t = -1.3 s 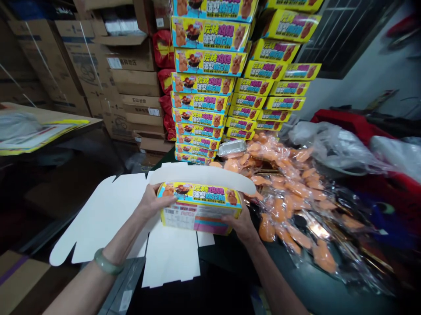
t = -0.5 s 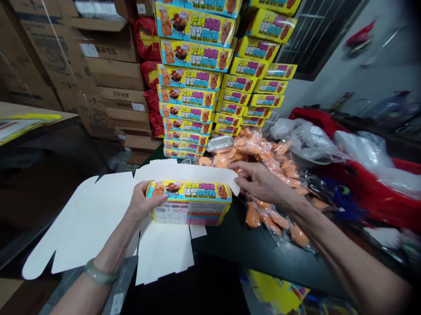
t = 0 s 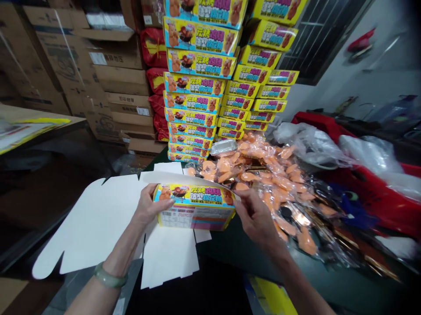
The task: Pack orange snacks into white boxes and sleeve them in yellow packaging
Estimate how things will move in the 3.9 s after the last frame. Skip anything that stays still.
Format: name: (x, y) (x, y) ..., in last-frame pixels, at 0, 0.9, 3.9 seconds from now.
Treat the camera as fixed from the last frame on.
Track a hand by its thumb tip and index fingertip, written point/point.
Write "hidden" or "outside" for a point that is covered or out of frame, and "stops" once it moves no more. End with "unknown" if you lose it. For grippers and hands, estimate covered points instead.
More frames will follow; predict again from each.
yellow printed snack box: (195, 205) (196, 206) (207, 201)
left hand: (172, 201)/(170, 186) (157, 181)/(165, 182) (188, 206)/(194, 199)
right hand: (235, 198)/(233, 196) (229, 200)/(232, 198) (283, 212)/(277, 215)

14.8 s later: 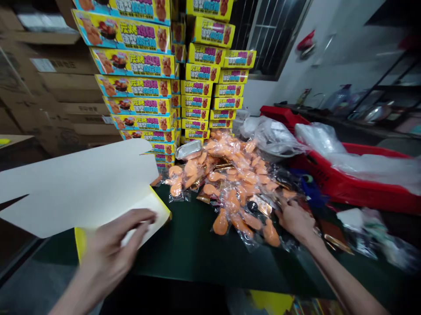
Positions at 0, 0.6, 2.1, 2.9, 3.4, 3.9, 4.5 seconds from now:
left hand: (164, 225)/(170, 221) (211, 197)/(207, 189) (200, 179)/(201, 180) unknown
right hand: (276, 207)/(278, 201) (240, 205)/(234, 203) (249, 188)/(244, 189) (241, 193)/(242, 192) (249, 184)/(253, 192) (264, 186)/(265, 193) (252, 187)/(251, 190)

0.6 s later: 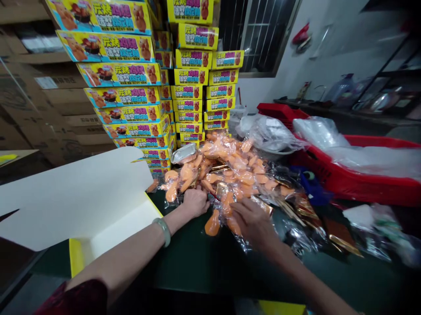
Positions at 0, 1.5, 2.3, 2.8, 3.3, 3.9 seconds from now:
left hand: (208, 201)/(204, 193) (195, 183)/(196, 184) unknown
right hand: (235, 208)/(230, 206) (245, 190)/(240, 191) (239, 195)/(241, 194) (246, 186)/(251, 194) (261, 187)/(263, 194) (249, 189)/(249, 192)

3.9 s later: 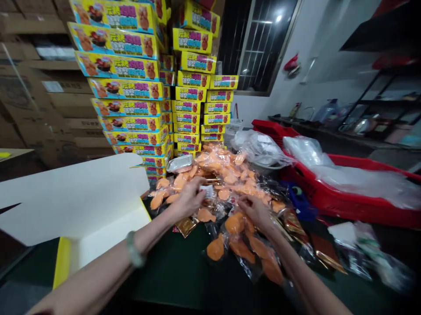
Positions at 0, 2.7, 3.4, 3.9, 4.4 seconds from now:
wrapped foil tray: (180, 163) (180, 163) (186, 156) (166, 169) (117, 244)
gold foil packet: hidden (120, 235) (133, 249) (98, 255) hidden
gold foil packet: hidden (100, 251) (75, 250) (75, 250) hidden
left hand: (203, 191)/(207, 186) (111, 228)/(105, 220) (132, 237)/(134, 232) (111, 209)/(118, 190) (118, 235)/(115, 236)
right hand: (239, 200)/(240, 204) (124, 236)/(128, 230) (183, 166)/(185, 167) (172, 159)/(167, 162) (142, 262)/(139, 241)

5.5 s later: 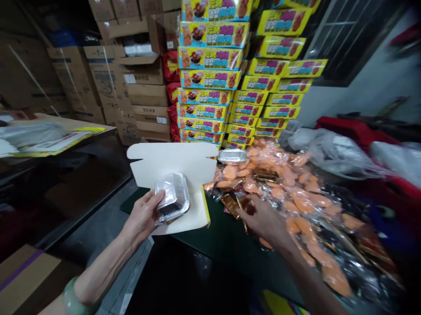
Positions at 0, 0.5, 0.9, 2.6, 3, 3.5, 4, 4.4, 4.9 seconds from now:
wrapped foil tray: (172, 196) (180, 195) (171, 195) (189, 213) stops
wrapped orange drumstick snack: hidden hidden hidden hidden hidden hidden hidden (266, 171) (174, 211)
wrapped orange drumstick snack: hidden hidden hidden hidden hidden hidden (270, 157) (278, 178) (223, 191)
dark gold foil packet: (247, 206) (259, 227) stops
left hand: (166, 191)/(166, 193) (172, 190)/(170, 191) (165, 189)/(163, 195) (173, 216)/(171, 210) (161, 211)/(163, 214) unknown
right hand: (238, 209)/(243, 203) (219, 193)/(216, 195) (213, 197)/(211, 204) (182, 222)/(184, 211) (181, 221)/(183, 206) (216, 195)/(213, 190) (273, 149)/(271, 152) (282, 163)/(275, 162) (218, 171)/(215, 170)

